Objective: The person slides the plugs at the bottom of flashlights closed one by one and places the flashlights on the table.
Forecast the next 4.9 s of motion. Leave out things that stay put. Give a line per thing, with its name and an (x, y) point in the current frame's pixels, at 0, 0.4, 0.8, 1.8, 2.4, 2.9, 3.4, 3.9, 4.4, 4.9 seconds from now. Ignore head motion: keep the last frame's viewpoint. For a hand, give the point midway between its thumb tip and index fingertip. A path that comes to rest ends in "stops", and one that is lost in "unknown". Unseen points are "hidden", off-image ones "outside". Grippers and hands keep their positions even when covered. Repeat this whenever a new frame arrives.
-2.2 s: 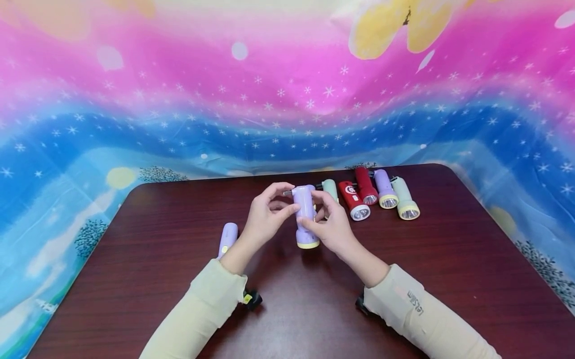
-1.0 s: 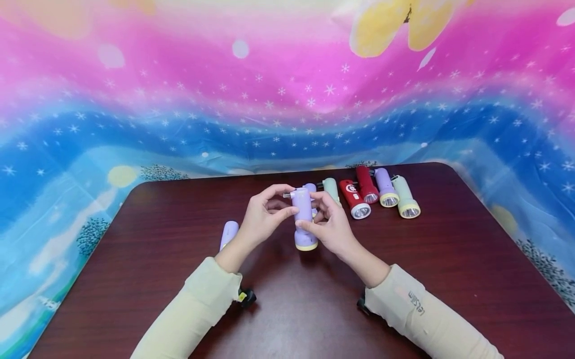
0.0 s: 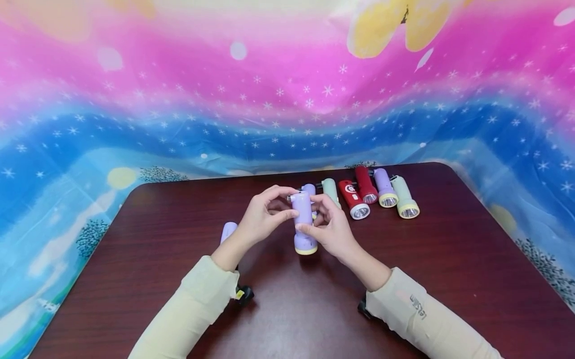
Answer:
purple flashlight with yellow rim: (304, 223) (303, 224) (303, 224) (298, 228) (294, 229) (290, 232) (283, 232) (274, 236) (265, 240) (260, 241)
left hand: (301, 204) (302, 204) (302, 205) (299, 208) (292, 210) (278, 206) (256, 207) (235, 215) (233, 227) (234, 234)
right hand: (305, 214) (305, 214) (304, 215) (303, 217) (298, 219) (291, 220) (282, 217) (272, 222) (259, 226) (254, 229)

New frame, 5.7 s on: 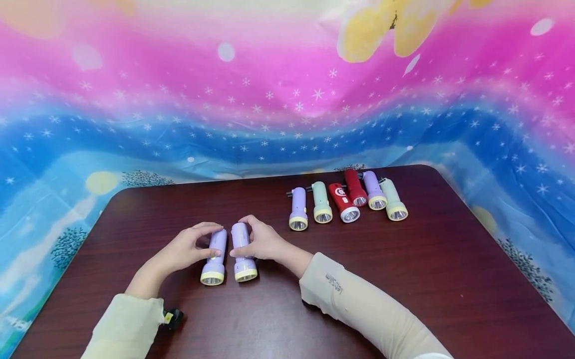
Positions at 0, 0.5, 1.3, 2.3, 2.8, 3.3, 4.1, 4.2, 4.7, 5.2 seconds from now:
right hand: (237, 239) (235, 240) (234, 242) (236, 242) (239, 242) (245, 244) (278, 229) (283, 224) (301, 205) (300, 199)

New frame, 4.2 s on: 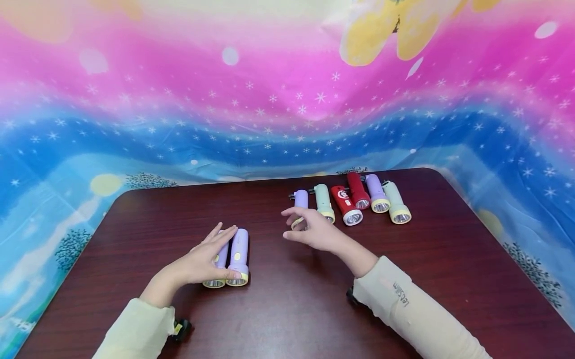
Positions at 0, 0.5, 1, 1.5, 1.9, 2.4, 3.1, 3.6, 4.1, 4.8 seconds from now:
right hand: (285, 226) (303, 207) (303, 201) (299, 200) (295, 202) (292, 205) (287, 207) (291, 205) (295, 204) (301, 206)

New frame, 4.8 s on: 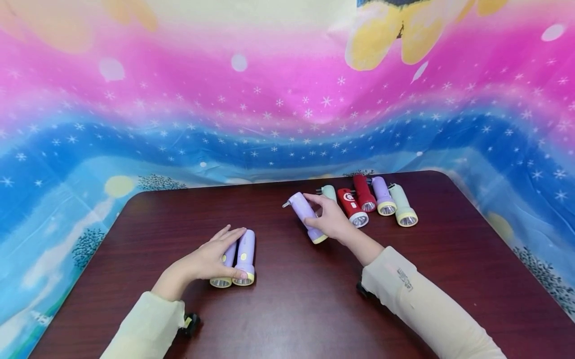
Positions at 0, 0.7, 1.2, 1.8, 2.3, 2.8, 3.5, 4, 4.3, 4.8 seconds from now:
purple flashlight with yellow rim: (308, 217) (319, 226) (323, 229) (322, 232) (321, 229) (322, 232) (320, 234) (315, 235) (313, 236) (310, 236)
right hand: (307, 207) (318, 215) (324, 218) (323, 222) (321, 218) (322, 221) (321, 222) (315, 223) stops

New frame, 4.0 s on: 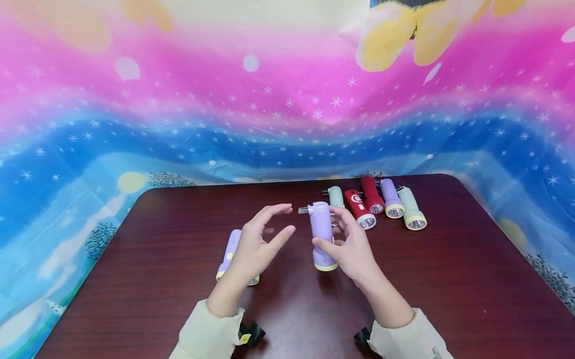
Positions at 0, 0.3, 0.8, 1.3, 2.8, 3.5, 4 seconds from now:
purple flashlight with yellow rim: (323, 235) (320, 236) (317, 236) (315, 237) (308, 236) stops
left hand: (296, 218) (304, 217) (311, 218) (310, 217) (302, 216) stops
right hand: (322, 224) (320, 224) (318, 224) (315, 224) (306, 224) stops

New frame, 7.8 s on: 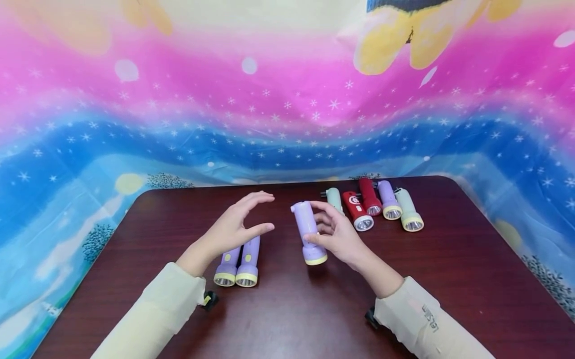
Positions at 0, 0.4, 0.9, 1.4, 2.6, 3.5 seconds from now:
purple flashlight with yellow rim: (309, 232) (308, 233) (304, 234) (296, 239) (283, 253) (277, 255)
left hand: (276, 213) (264, 218) (255, 231) (255, 239) (258, 245) (259, 244)
right hand: (309, 220) (307, 218) (301, 220) (291, 225) (275, 240) (274, 242)

